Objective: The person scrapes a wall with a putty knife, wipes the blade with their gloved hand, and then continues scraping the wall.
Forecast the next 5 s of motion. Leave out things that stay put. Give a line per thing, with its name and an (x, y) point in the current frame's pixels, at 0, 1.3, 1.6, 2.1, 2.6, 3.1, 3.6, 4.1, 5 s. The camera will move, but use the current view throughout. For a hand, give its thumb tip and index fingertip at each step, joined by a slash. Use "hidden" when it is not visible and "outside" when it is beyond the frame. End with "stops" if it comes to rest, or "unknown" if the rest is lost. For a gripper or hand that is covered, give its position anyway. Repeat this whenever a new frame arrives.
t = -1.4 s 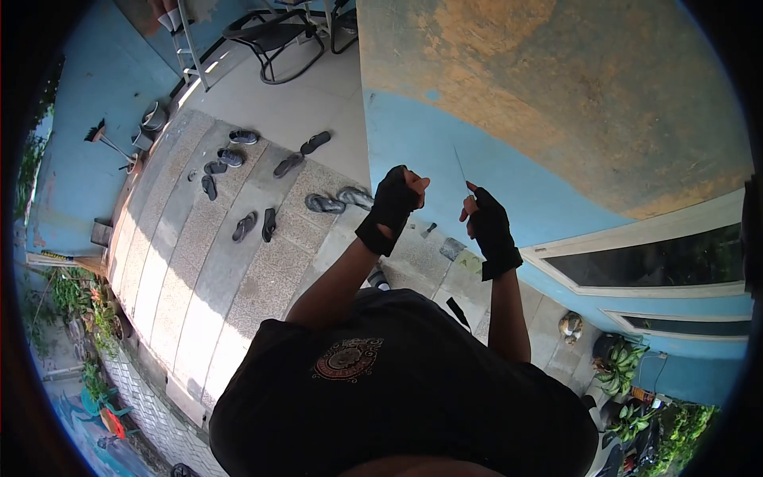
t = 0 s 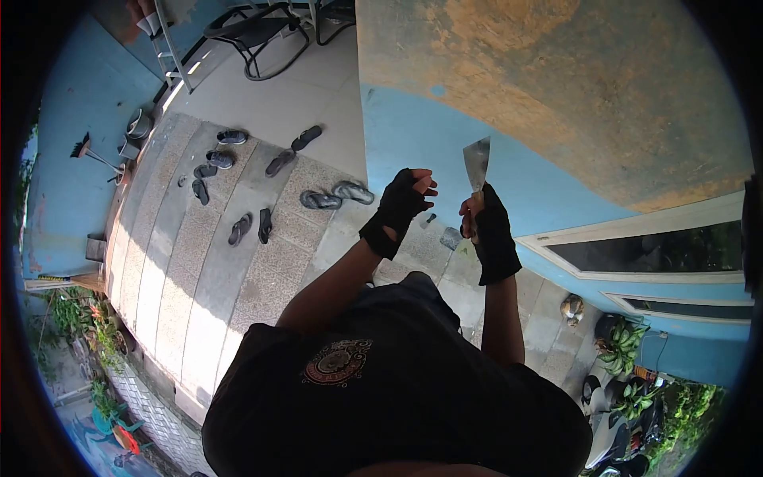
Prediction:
metal putty knife with wooden handle: (477, 182) (474, 105) (477, 108) (475, 108) (463, 109) (462, 112) (466, 112) (465, 112) (433, 109)
left hand: (426, 178)/(429, 176) (448, 89)/(471, 98) (453, 89)/(474, 99) (451, 92)/(474, 101) (443, 98)/(465, 107) (442, 96)/(464, 106) (446, 94)/(467, 107) (445, 93)/(466, 103) (413, 99)/(434, 104)
right hand: (472, 198)/(468, 188) (477, 116)/(470, 117) (479, 118)/(474, 124) (476, 120)/(476, 131) (464, 121)/(463, 130) (462, 126)/(460, 129) (465, 122)/(463, 129) (461, 122)/(458, 125) (436, 119)/(438, 129)

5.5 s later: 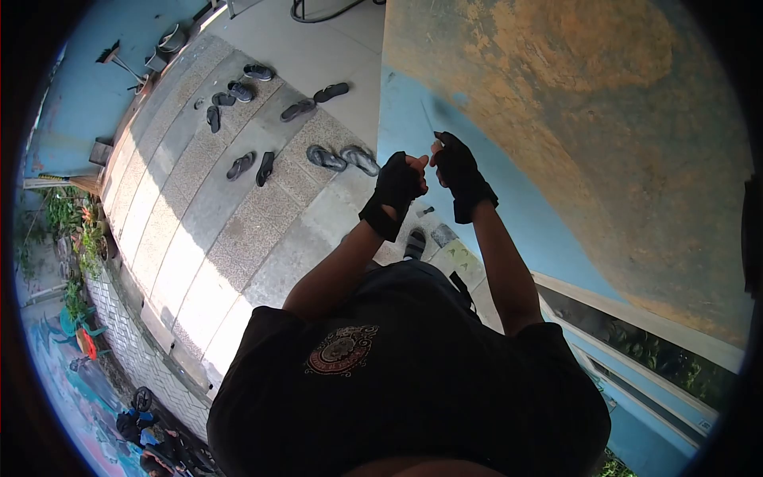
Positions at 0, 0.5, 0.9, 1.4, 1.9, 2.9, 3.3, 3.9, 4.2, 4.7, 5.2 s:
metal putty knife with wooden handle: (432, 129) (423, 140) (461, 131) (465, 122) (402, 184) (496, 177) (493, 149) (483, 138) stops
left hand: (422, 159)/(418, 164) (424, 158)/(412, 162) (432, 166)/(419, 167) (421, 163)/(409, 160) (383, 177)/(385, 171) (477, 156)/(506, 179) (471, 119)/(496, 143) (464, 112)/(486, 130) (463, 110)/(481, 135) (464, 113)/(476, 133) (464, 108)/(475, 128)
right hand: (434, 145)/(433, 137) (424, 148)/(421, 140) (467, 147)/(467, 133) (473, 137)/(473, 128) (397, 198)/(400, 200) (489, 208)/(497, 177) (504, 163)/(486, 166) (480, 154)/(471, 163) (479, 153)/(470, 163) (475, 151)/(468, 160) (476, 151)/(469, 166)

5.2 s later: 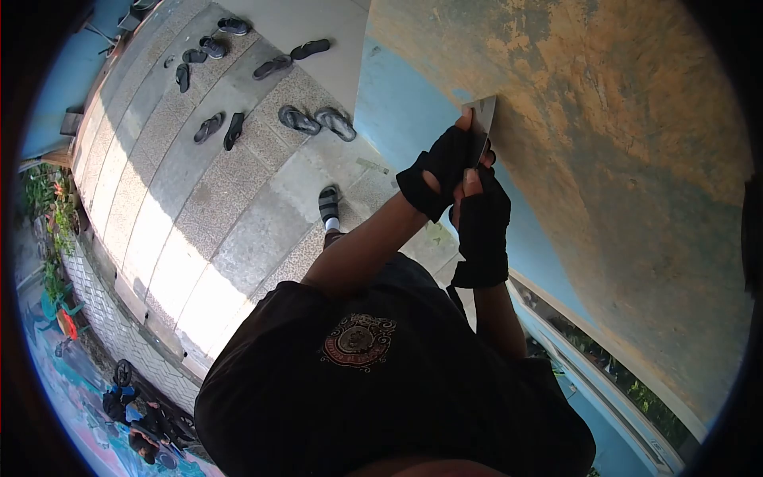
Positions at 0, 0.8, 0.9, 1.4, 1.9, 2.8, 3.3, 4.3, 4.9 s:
metal putty knife with wooden handle: (478, 145) (477, 143) (470, 140) (470, 140) (470, 137) (454, 110) (468, 141) (482, 226) (487, 213)
left hand: (463, 108)/(473, 135) (460, 106)/(478, 139) (456, 104)/(471, 129) (461, 105)/(469, 137) (459, 103)/(471, 132) (436, 79)/(454, 114) (403, 153)/(417, 162) (452, 171)/(458, 166) (435, 132)/(434, 142)
right hand: (472, 170)/(460, 185) (470, 170)/(458, 181) (463, 166)/(452, 179) (464, 170)/(453, 171) (460, 164)/(448, 172) (455, 135)/(440, 156) (463, 164)/(456, 161) (496, 254)/(481, 257) (481, 232)/(476, 218)

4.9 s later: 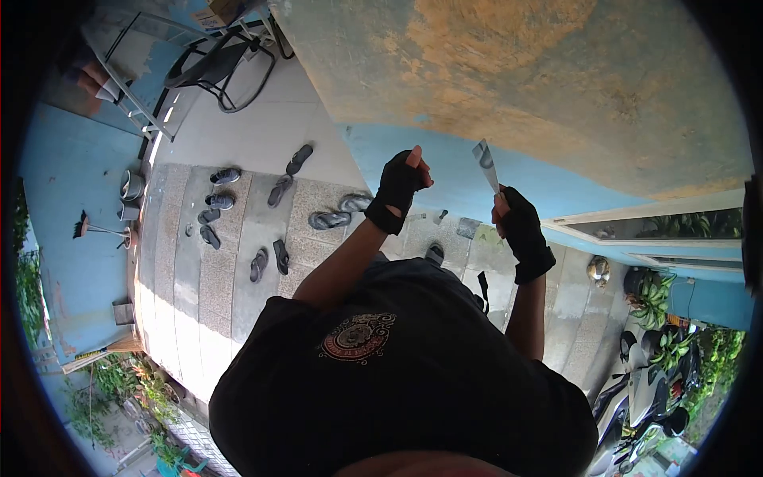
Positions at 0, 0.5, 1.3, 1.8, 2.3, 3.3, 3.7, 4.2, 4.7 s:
metal putty knife with wooden handle: (494, 181) (422, 156) (450, 201) (450, 194) (491, 258) (574, 323) (585, 302) (597, 237) (547, 243)
left hand: (421, 155)/(427, 162) (364, 143)/(374, 150) (374, 141)/(382, 150) (413, 161)/(419, 170) (445, 190)/(448, 199) (547, 287)/(543, 290) (568, 262)/(562, 266) (554, 236)/(555, 232) (524, 253)/(524, 246)
right hand: (498, 196)/(491, 190) (405, 172)/(427, 149) (435, 214)/(454, 200) (439, 212)/(456, 192) (473, 266)/(489, 260) (555, 333)/(573, 323) (569, 312)/(590, 300) (587, 260)/(602, 236) (545, 260)/(553, 233)

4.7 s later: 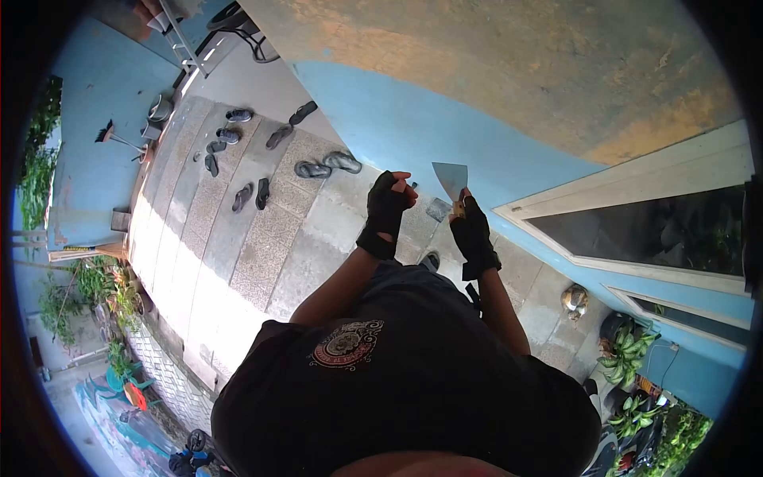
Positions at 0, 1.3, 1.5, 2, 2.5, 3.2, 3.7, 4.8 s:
metal putty knife with wooden handle: (455, 194) (358, 74) (356, 73) (351, 72) (352, 72) (351, 76) (351, 75) (374, 86)
left hand: (401, 179)/(406, 176) (337, 60)/(358, 66) (335, 60)/(356, 65) (334, 61)/(353, 66) (332, 59)/(351, 64) (337, 63)/(355, 71) (336, 61)/(354, 71) (366, 86)/(365, 81)
right hand: (450, 213)/(465, 185) (352, 90)/(352, 93) (350, 93)/(353, 98) (345, 91)/(347, 95) (347, 93)/(349, 98) (345, 92)/(350, 98) (346, 94)/(349, 98) (369, 107)/(370, 105)

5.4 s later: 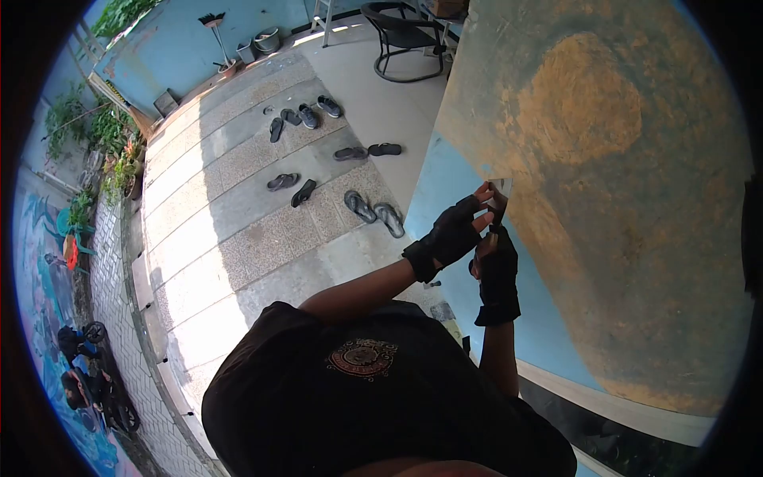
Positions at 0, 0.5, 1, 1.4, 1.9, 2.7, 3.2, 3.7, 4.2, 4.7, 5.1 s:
metal putty knife with wooden handle: (497, 212) (444, 180) (490, 184) (511, 206) (515, 229) (502, 205) (498, 200) (495, 194) (491, 191) (487, 187) (489, 197)
left hand: (487, 218)/(490, 192) (436, 185)/(441, 164) (478, 188)/(478, 167) (503, 205)/(500, 190) (501, 199)/(520, 216) (494, 178)/(505, 201) (487, 172)/(500, 194) (485, 170)/(498, 190) (481, 170)/(497, 191) (479, 168)/(489, 187) (484, 174)/(492, 197)
right hand: (480, 240)/(482, 226) (431, 200)/(433, 201) (479, 206)/(480, 202) (499, 231)/(501, 211) (502, 248)/(502, 248) (493, 219)/(484, 226) (490, 215)/(481, 224) (485, 207)/(478, 218) stops

